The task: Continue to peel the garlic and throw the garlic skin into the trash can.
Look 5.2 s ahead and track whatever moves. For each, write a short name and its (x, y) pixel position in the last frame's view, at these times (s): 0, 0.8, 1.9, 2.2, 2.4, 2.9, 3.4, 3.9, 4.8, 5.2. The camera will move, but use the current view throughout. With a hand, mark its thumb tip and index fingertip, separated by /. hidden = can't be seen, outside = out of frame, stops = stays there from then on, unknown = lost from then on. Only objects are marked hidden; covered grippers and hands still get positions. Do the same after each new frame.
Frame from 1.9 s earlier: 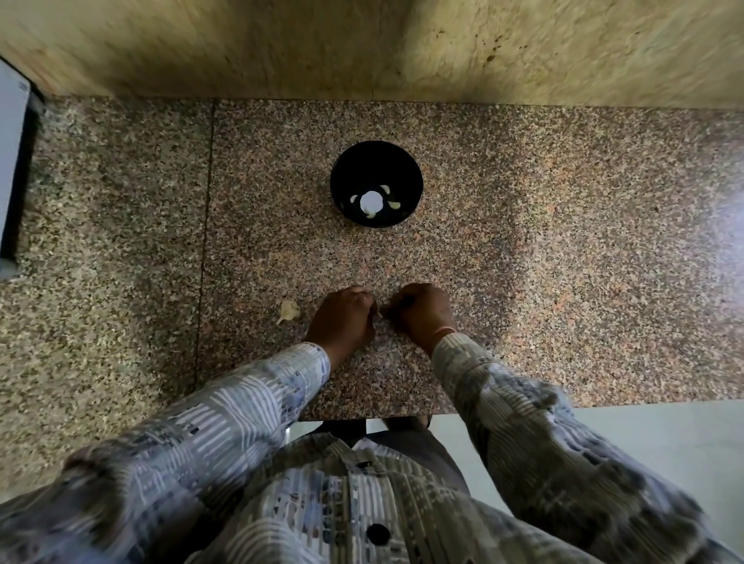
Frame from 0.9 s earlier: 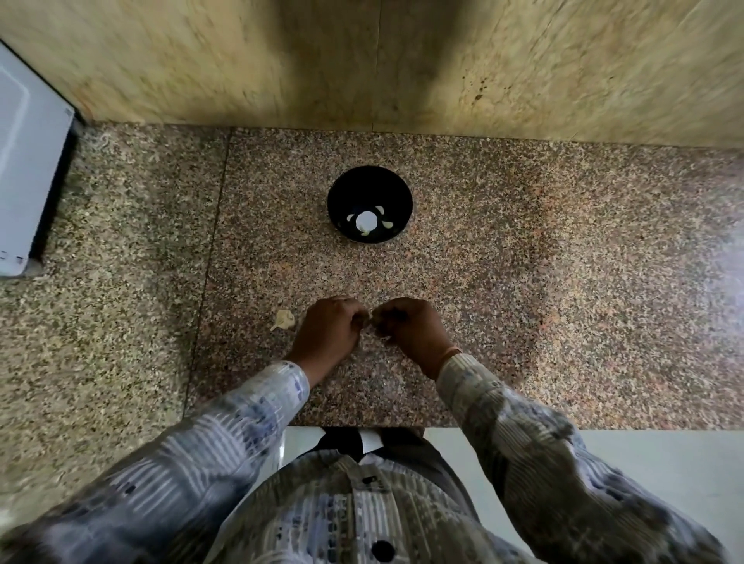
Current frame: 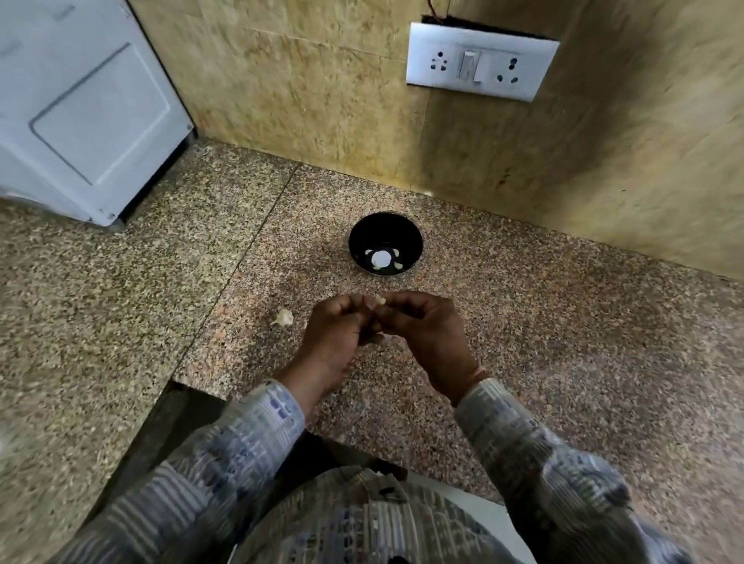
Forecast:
garlic clove: (380, 301) (364, 333) (360, 310) stops
bits of garlic skin: hidden hidden hidden hidden (308, 349) (313, 341) (289, 343) (293, 353) hidden hidden
left hand: (373, 306)/(380, 308) (357, 341)/(359, 332) (326, 359)/(326, 360) (313, 360)/(315, 362) (311, 356)/(310, 351) (314, 346)/(315, 342) (289, 354)/(290, 348) (292, 364)/(293, 361) (319, 461)/(326, 457) (349, 470)/(355, 458)
right hand: (382, 311)/(381, 303) (374, 336)/(369, 330) (359, 306)/(361, 317) (366, 313)/(367, 321) (358, 358)/(354, 338) (332, 368)/(333, 341) (316, 375)/(323, 344) (337, 389)/(349, 354) (351, 448)/(343, 426) (351, 462)/(348, 459)

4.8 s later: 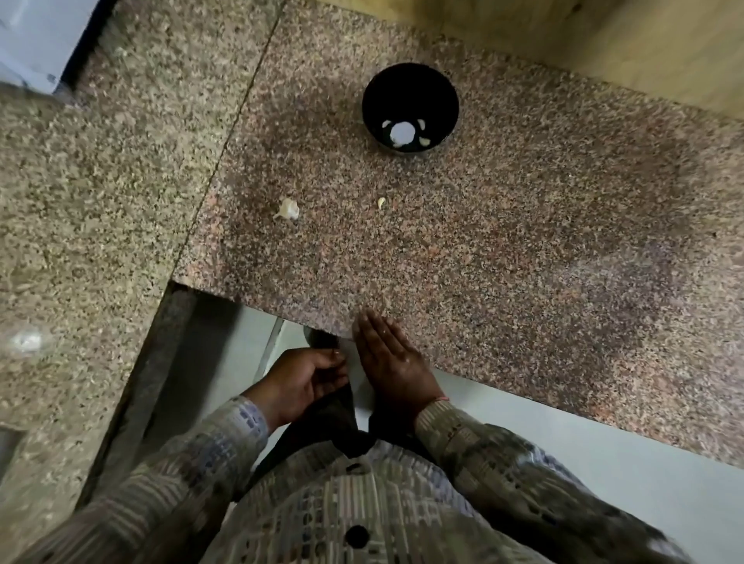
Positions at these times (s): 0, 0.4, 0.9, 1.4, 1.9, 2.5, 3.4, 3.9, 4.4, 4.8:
bits of garlic skin: hidden hidden (362, 372) outside outside hidden hidden hidden hidden hidden
left hand: (340, 361)/(346, 357) (370, 367)/(376, 357) (358, 377)/(364, 376) outside outside outside outside/(214, 558) outside/(201, 561) outside/(197, 562) outside
right hand: (373, 349)/(363, 328) (374, 363)/(370, 359) (365, 374)/(365, 363) outside outside outside (199, 558)/(209, 560) outside outside outside

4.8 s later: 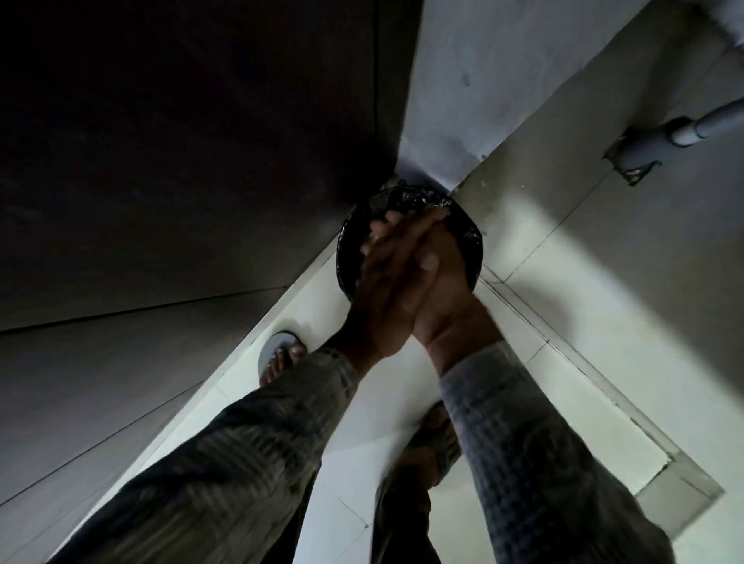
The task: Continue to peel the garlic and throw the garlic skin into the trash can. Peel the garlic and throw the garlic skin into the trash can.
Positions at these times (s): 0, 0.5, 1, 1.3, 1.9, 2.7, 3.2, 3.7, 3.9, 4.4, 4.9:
left hand: (439, 246)/(446, 212) (372, 233)/(400, 237) (378, 310)/(388, 218) unknown
right hand: (420, 218)/(382, 219) (396, 232)/(397, 217) (468, 319)/(491, 211) unknown

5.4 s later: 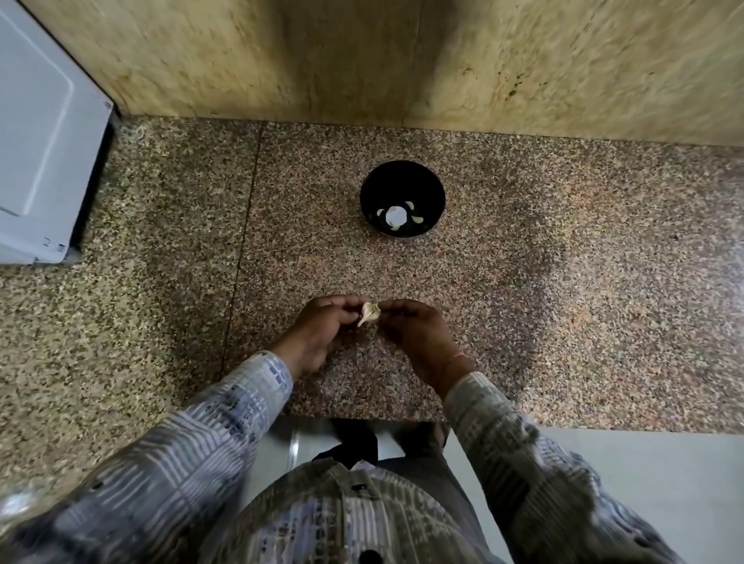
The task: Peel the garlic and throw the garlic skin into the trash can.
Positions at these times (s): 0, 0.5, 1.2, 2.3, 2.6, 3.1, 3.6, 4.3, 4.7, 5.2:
garlic bulb: (370, 312) (373, 308) (364, 307) (315, 313) stops
left hand: (356, 317)/(370, 304) (360, 299)/(368, 301) (361, 313)/(366, 299) (398, 315)/(402, 313) (399, 319)/(398, 318) (390, 320)/(394, 324) (389, 319)/(395, 321) (390, 321)/(395, 320) (394, 319)/(399, 316) (387, 318)/(396, 317)
right hand: (384, 323)/(381, 312) (381, 318)/(381, 308) (374, 311)/(375, 305) (411, 318)/(406, 319) (405, 320)/(403, 320) (404, 315)/(409, 320) (408, 316)/(408, 314) (406, 314)/(406, 316) (407, 317)/(406, 316) (402, 320)/(401, 316)

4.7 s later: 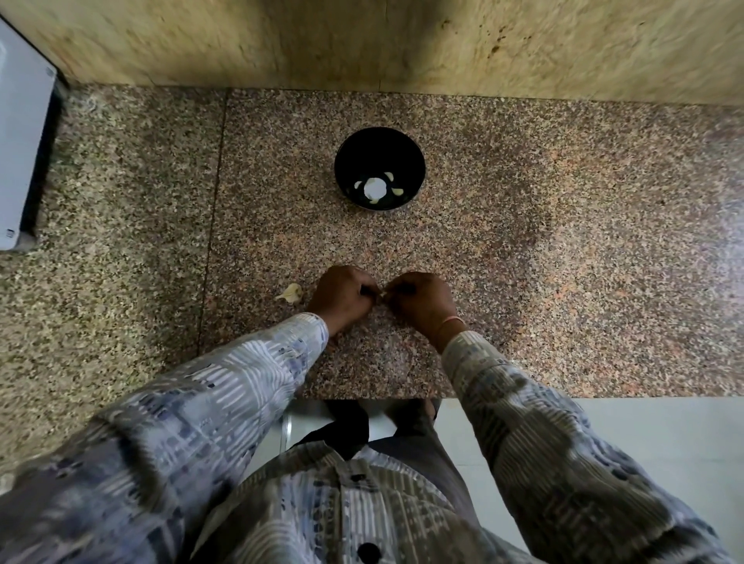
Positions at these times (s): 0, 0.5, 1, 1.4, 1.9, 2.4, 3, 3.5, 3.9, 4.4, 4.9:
garlic clove: (384, 294) (377, 296) (381, 293) (380, 293) (375, 305) (372, 302) (373, 302) (385, 268) stops
bits of garlic skin: hidden hidden hidden hidden hidden hidden hidden (372, 303) (365, 310) (356, 318) (341, 332)
left hand: (375, 297)/(380, 293) (367, 296)/(376, 295) (372, 294)/(378, 290) (372, 295)/(374, 293) (360, 303)/(377, 292) (360, 307)/(366, 300) (358, 305)/(364, 301) (361, 305)/(365, 305) (347, 317)/(352, 317) (347, 315)/(351, 318) (336, 343)/(340, 339)
right hand: (389, 294)/(387, 293) (382, 298)/(381, 293) (386, 297)/(382, 292) (389, 304)/(382, 297) (388, 308)/(378, 309) (384, 302)/(374, 299) (389, 309)/(380, 306) (393, 266)/(391, 267) (381, 322)/(361, 298) (383, 326)/(378, 330) (396, 325)/(388, 309)

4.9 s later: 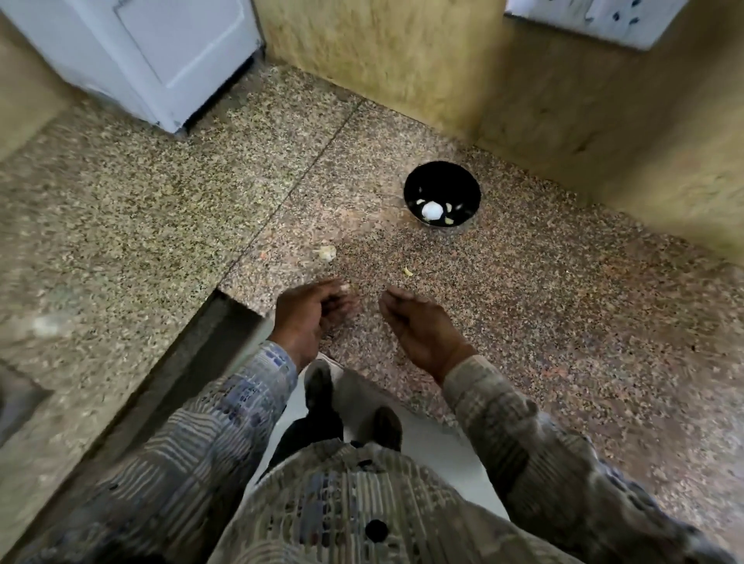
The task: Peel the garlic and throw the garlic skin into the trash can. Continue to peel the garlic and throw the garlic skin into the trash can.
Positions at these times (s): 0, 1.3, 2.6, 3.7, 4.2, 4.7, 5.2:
bits of garlic skin: (345, 287) outside hidden hidden hidden hidden hidden
left hand: (337, 293)/(342, 292) outside outside outside outside outside (199, 458)/(165, 385)
right hand: (388, 303)/(389, 290) outside (170, 562)/(173, 550) outside outside outside (252, 450)/(253, 356)

